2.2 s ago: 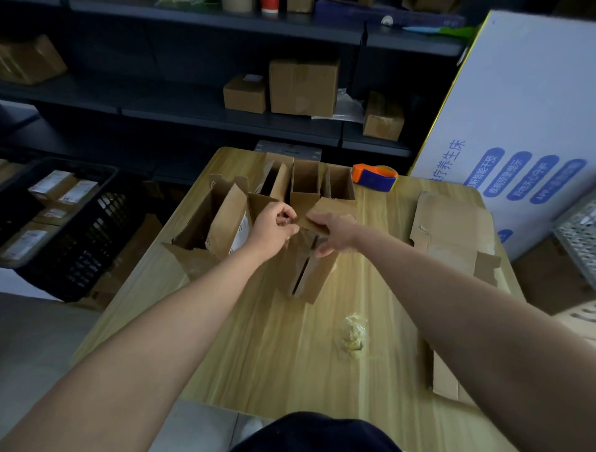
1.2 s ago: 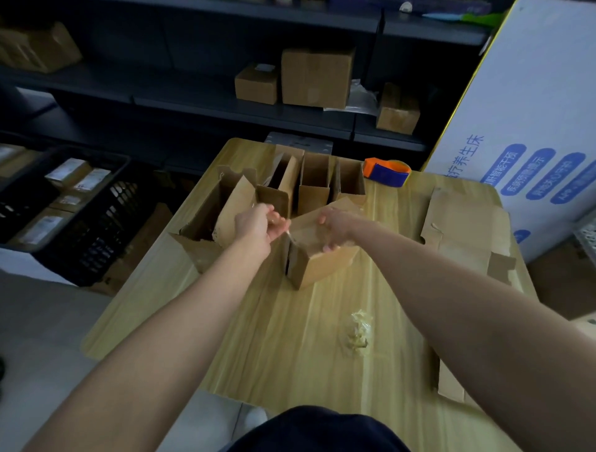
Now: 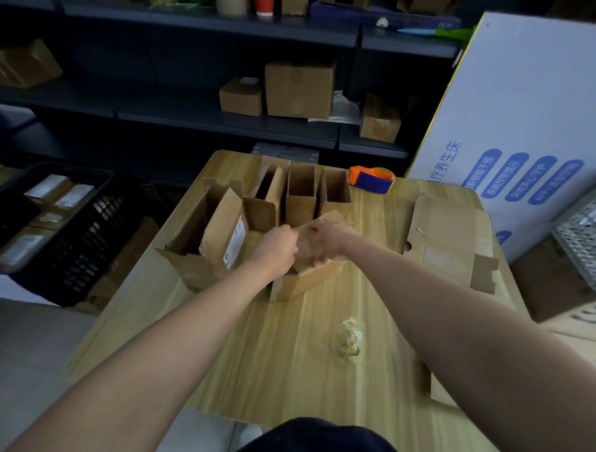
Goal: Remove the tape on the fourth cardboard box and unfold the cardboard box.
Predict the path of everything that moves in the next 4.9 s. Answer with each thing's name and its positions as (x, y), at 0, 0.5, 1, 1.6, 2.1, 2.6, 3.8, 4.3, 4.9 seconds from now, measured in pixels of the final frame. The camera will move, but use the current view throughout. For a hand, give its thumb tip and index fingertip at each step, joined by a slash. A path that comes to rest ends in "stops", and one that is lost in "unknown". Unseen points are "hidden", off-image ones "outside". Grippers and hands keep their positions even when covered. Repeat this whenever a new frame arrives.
plain brown cardboard box: (309, 263) (306, 261) (307, 262) (306, 255) (308, 259) (327, 258) (326, 256) (318, 253) (315, 232)
strip of clear tape: (301, 246) (296, 250) (300, 225) (347, 306) (350, 349) hidden hidden hidden hidden
left hand: (294, 244)/(294, 247) (292, 250)/(295, 247) (288, 220)/(293, 224) (342, 309)/(342, 307) (342, 338)/(350, 335) (324, 244)/(313, 238) (323, 262)/(295, 209) (307, 240)/(285, 233) (281, 229)/(289, 238)
right hand: (315, 266)/(311, 225) (314, 262)/(309, 222) (311, 261)/(308, 219) (326, 253)/(309, 219) (326, 259)/(312, 224) (334, 243)/(319, 217) (357, 226)/(361, 222) (352, 209)/(364, 209) (346, 214)/(351, 233)

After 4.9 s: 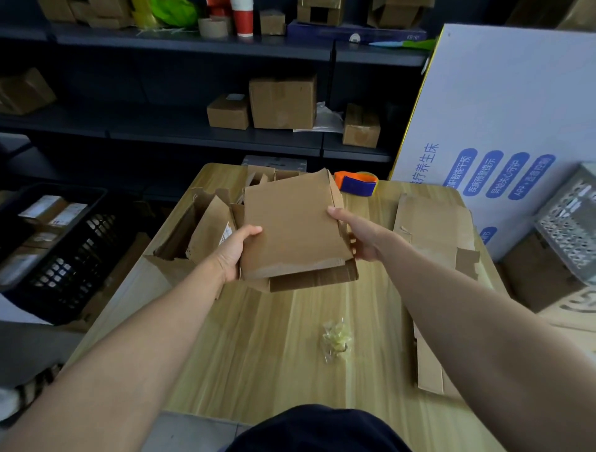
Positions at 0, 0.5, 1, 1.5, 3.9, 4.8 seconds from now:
plain brown cardboard box: (296, 230) (303, 249) (289, 249) (282, 227) (481, 273) (487, 337)
left hand: (264, 229)/(272, 237) (282, 224)/(252, 199) (275, 229)/(267, 213) (254, 221)/(256, 215) (410, 275)/(401, 275) (426, 334)/(413, 330)
right hand: (324, 212)/(331, 231) (304, 244)/(331, 204) (294, 253)/(312, 205) (321, 202)/(330, 214) (498, 282)/(499, 279) (505, 356)/(503, 351)

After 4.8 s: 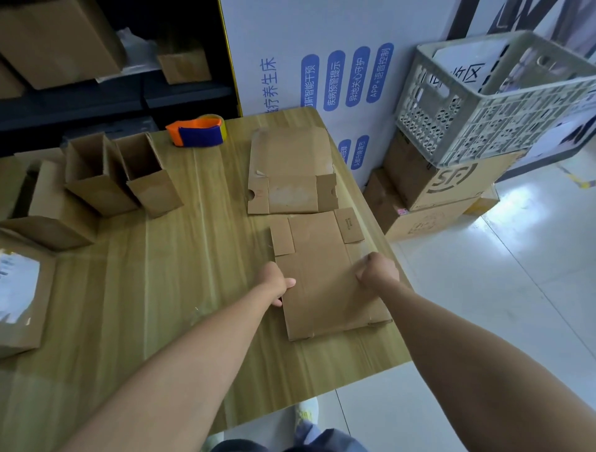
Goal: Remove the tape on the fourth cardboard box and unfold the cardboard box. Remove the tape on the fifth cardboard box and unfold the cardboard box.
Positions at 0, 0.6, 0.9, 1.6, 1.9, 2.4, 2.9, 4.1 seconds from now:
plain brown cardboard box: (326, 275) (110, 320) stops
cardboard box with white label: (21, 294) (21, 294) (21, 294) (20, 275) (5, 273) outside (23, 244) (66, 294)
left hand: (292, 281)/(281, 282) (226, 249)/(225, 245) (11, 281)/(21, 262) outside outside outside outside outside
right hand: (366, 271)/(366, 266) (276, 224)/(275, 207) (52, 237)/(46, 220) outside outside outside outside outside

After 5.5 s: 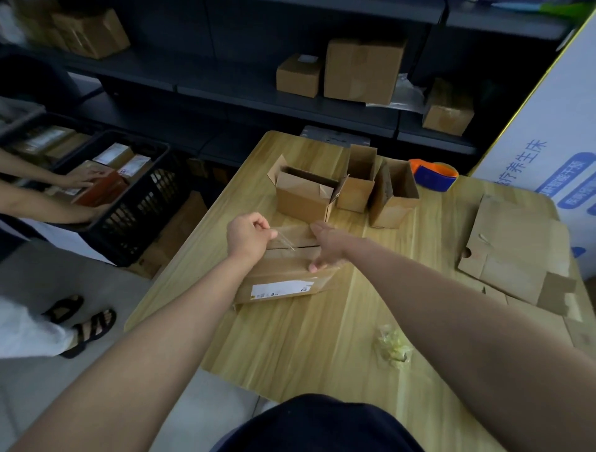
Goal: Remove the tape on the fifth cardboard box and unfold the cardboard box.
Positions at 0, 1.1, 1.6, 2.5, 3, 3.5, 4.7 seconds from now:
cardboard box with white label: (284, 266) (329, 258) (333, 268) (317, 262) (313, 261) (308, 253) (309, 246)
strip of clear tape: (285, 240) (287, 222) (310, 244) (294, 234) (305, 238) (265, 214) (417, 327)
left hand: (275, 233)/(270, 233) (271, 217)/(280, 219) (299, 244)/(307, 222) (289, 232)/(288, 231) (300, 232)/(295, 228) (259, 202)/(262, 202) (415, 317)/(416, 324)
right hand: (309, 269)/(311, 222) (352, 284)/(366, 223) (327, 283)/(345, 234) (316, 278)/(334, 224) (313, 276)/(334, 228) (305, 269)/(329, 224) (490, 337)/(482, 318)

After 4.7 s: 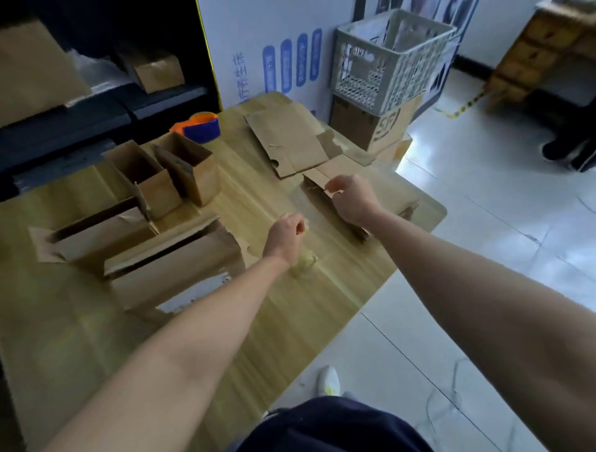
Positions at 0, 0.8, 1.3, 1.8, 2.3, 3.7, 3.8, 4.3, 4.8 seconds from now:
cardboard box with white label: (179, 270) (179, 270) (179, 270) (174, 271) (191, 223) (207, 239) (198, 245) (206, 253) (224, 233)
strip of clear tape: (304, 233) (296, 248) hidden hidden hidden hidden hidden hidden hidden
left hand: (297, 229)/(302, 232) (284, 250)/(281, 233) (264, 234)/(278, 227) (211, 263)/(196, 229) (167, 210)/(157, 200) (140, 233)/(110, 236) (167, 222)/(140, 210) (189, 242)/(160, 229) (221, 265)/(190, 210)
right hand: (337, 194)/(324, 189) (298, 185)/(283, 188) (267, 181)/(252, 185) (229, 209)/(228, 211) (223, 169)/(247, 179) (226, 200)/(219, 196) (212, 204)/(204, 199) (201, 215)/(195, 213) (231, 183)/(236, 176)

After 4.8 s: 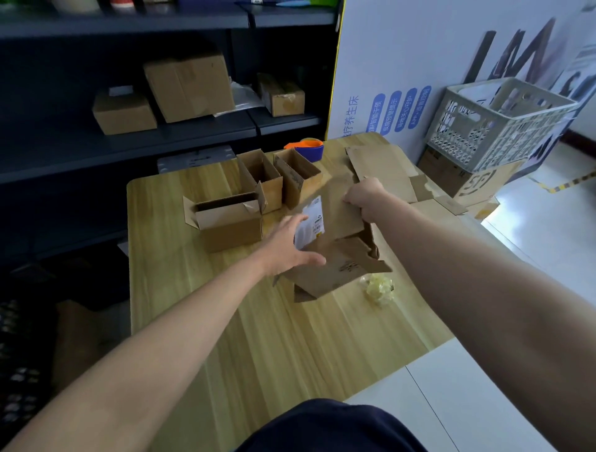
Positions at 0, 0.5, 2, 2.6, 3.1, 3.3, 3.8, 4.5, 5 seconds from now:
cardboard box with white label: (331, 238) (325, 244) (310, 232) (298, 232) (298, 248) (298, 249) (298, 254) (315, 249) (325, 203)
left hand: (330, 261)/(309, 211) (331, 282)/(309, 205) (286, 209)/(282, 215) (289, 224)/(273, 221) (280, 225)/(263, 216) (293, 249)/(270, 194) (291, 273)/(277, 217) (291, 275)/(287, 215) (301, 231)/(274, 188)
right hand: (345, 198)/(347, 194) (357, 207)/(356, 206) (329, 240)/(330, 180) (326, 249)/(324, 194) (316, 256)/(312, 204) (314, 254)/(307, 209) (314, 272)/(307, 218) (335, 217)/(347, 228) (343, 211)/(338, 199)

